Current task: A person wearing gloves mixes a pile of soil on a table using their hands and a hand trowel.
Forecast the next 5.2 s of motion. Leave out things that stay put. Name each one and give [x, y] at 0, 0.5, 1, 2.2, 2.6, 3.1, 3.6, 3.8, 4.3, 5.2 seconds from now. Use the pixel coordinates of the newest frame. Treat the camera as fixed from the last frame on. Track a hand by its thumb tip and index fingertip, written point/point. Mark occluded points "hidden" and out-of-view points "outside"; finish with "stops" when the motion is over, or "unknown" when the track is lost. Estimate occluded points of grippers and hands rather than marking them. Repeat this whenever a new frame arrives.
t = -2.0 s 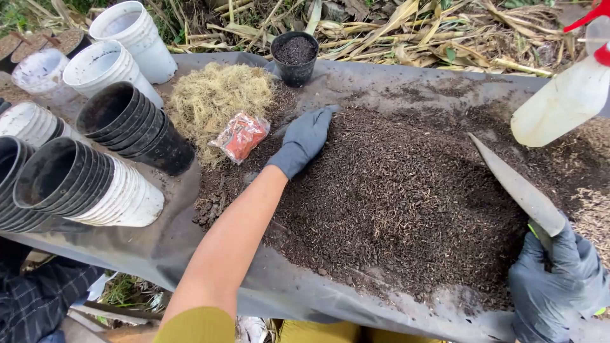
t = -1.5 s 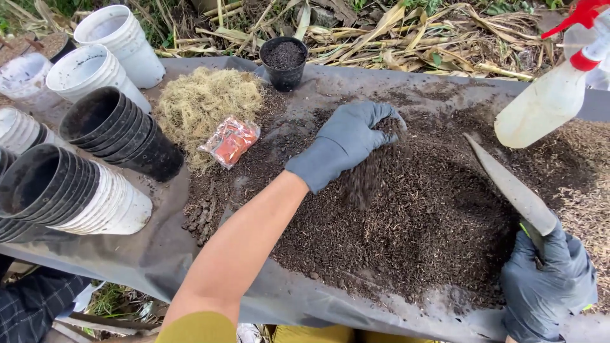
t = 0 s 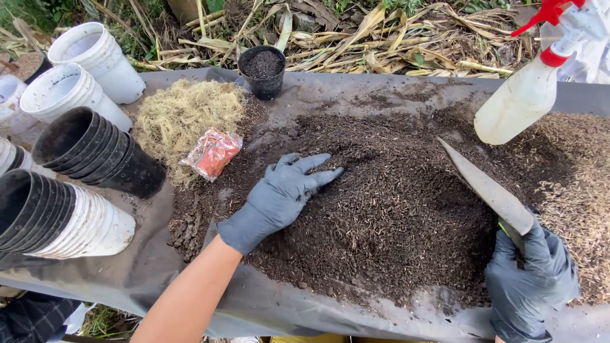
left hand: [305, 185]/[339, 171] [375, 155]/[355, 156] [360, 150]/[386, 149] [350, 126]/[337, 116] [364, 138]/[382, 133] [328, 163]/[366, 158] [349, 207]/[363, 140] [339, 168]/[364, 148] [344, 182]/[321, 141] [364, 167]/[385, 147]

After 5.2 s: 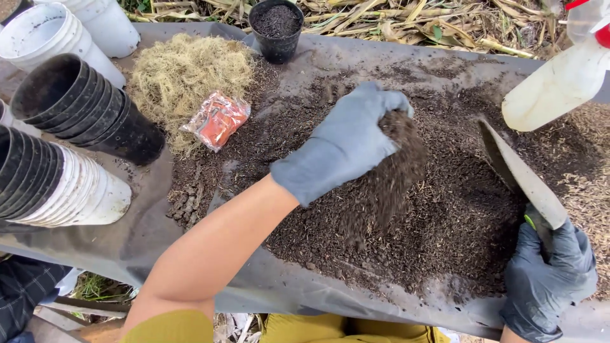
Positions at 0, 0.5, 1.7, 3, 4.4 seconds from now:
metal hand trowel with green handle: [532, 191] [533, 195] [527, 194] [520, 196] [442, 184]
left hand: [388, 146]/[413, 125] [370, 172]/[377, 126] [355, 129]/[350, 92] [304, 152]/[357, 152] [284, 127]/[323, 116]
right hand: [528, 218]/[549, 211] [528, 221]/[544, 214] [524, 222]/[546, 212] [521, 221]/[547, 210] [476, 189]/[469, 173]

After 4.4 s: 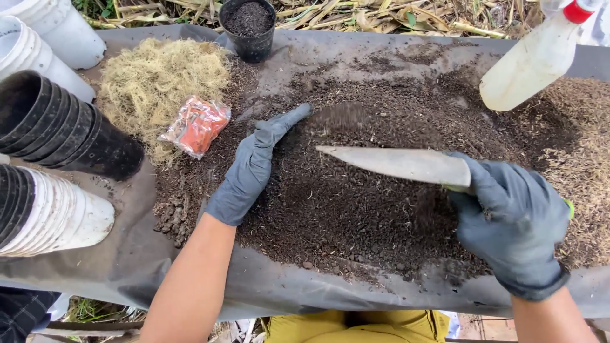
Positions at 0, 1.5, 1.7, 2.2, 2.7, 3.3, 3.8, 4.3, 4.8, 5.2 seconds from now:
metal hand trowel with green handle: [429, 169] [468, 178] [464, 138] [424, 168] [467, 75] [402, 80] [455, 142] [538, 157] [451, 149] [465, 178]
pile of dark soil mix: [372, 181] [389, 180] [390, 179] [380, 175] [396, 180] [393, 188] [404, 186] [398, 184] [395, 176] [389, 178]
left hand: [265, 126]/[304, 110] [299, 138]/[301, 114] [320, 150]/[318, 109] [330, 166]/[333, 120] [312, 162]/[312, 106] [295, 133]/[297, 101] [317, 155]/[320, 119] [314, 154]/[317, 119] [292, 129]/[293, 98] [289, 130]/[288, 95]
right hand: [462, 170]/[453, 155] [522, 172]/[496, 154] [478, 147]/[494, 130] [461, 168]/[456, 159] [475, 84]/[493, 113] [420, 96]/[407, 83] [519, 128]/[475, 111] [577, 175]/[557, 148] [487, 158]/[474, 139] [492, 193]/[494, 181]

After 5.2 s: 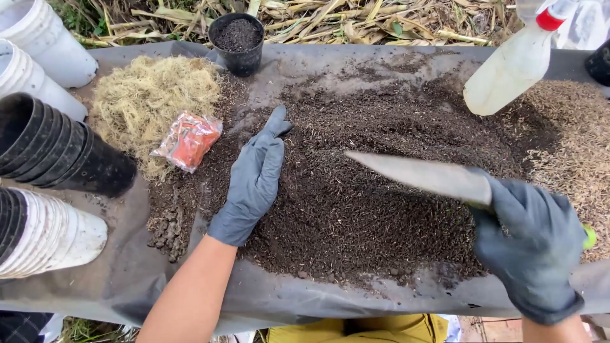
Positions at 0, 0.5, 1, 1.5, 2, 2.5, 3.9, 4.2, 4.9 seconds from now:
metal hand trowel with green handle: [453, 183] [406, 256] [438, 185] [577, 185] [522, 167] [507, 127] [492, 162] [522, 158] [476, 207]
left hand: [280, 143]/[278, 109] [264, 133]/[283, 110] [305, 159]/[307, 132] [313, 173]/[317, 141] [315, 173]/[318, 142] [314, 173]/[318, 142] [314, 177]/[323, 147] [303, 160]/[311, 135] [285, 152]/[291, 125]
right hand: [479, 197]/[480, 185] [456, 259]/[426, 235] [470, 202]/[463, 180] [578, 213]/[598, 207] [524, 191]/[525, 189] [521, 146]/[532, 155] [518, 175]/[505, 149] [543, 180]/[542, 154] [491, 225]/[503, 207]

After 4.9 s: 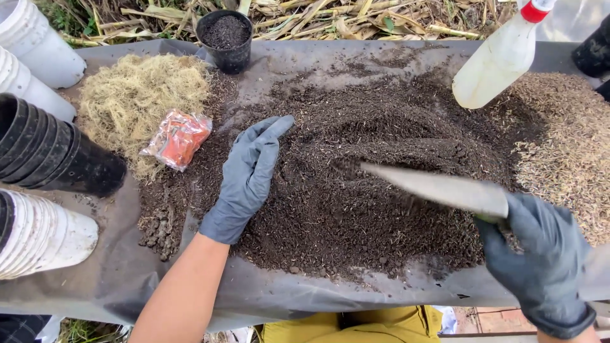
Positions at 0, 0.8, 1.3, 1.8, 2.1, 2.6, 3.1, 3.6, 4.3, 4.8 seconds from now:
metal hand trowel with green handle: [465, 195] [433, 160] [366, 229] [423, 154] [434, 152] [473, 145] [471, 147] stops
left hand: [274, 143]/[281, 117] [266, 142]/[281, 119] [261, 139]/[269, 118] [268, 141]/[278, 118] [271, 140]/[270, 115] [299, 185]/[243, 126] [353, 138]/[357, 99] [351, 150]/[366, 126] [336, 157]/[332, 141] [322, 186]/[337, 156]
right hand: [480, 213]/[492, 195] [450, 173]/[462, 166] [402, 220]/[384, 208] [440, 167]/[453, 147] [452, 164]/[466, 158] [481, 173]/[493, 153] stops

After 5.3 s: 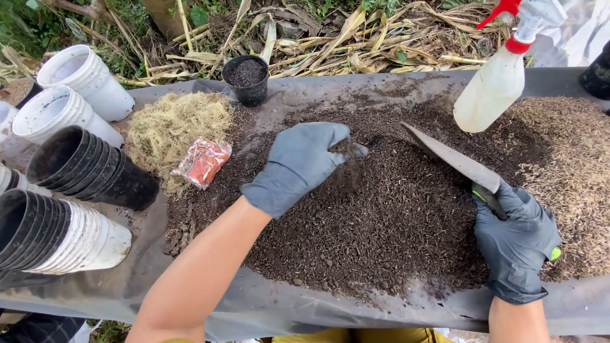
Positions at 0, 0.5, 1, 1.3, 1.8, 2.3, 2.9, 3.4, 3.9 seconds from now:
metal hand trowel with green handle: [467, 168] [472, 165] [470, 132] [400, 100] [406, 113] [445, 159] [476, 194] [417, 197] [440, 288]
left hand: [362, 153]/[339, 155] [377, 175]/[391, 163] [297, 149]/[298, 128] [283, 153]/[287, 136] [285, 152]/[290, 130] [318, 182]/[320, 149] [295, 162]/[307, 146] [288, 163]/[304, 139] [281, 153]/[296, 135]
right hand: [483, 190]/[490, 175] [482, 188]/[497, 172] [482, 149]/[501, 160] [417, 102]/[426, 106] [420, 116]/[419, 101] [490, 151]/[454, 136] [498, 195]/[481, 178] [446, 201]/[434, 188] [499, 297]/[453, 270]

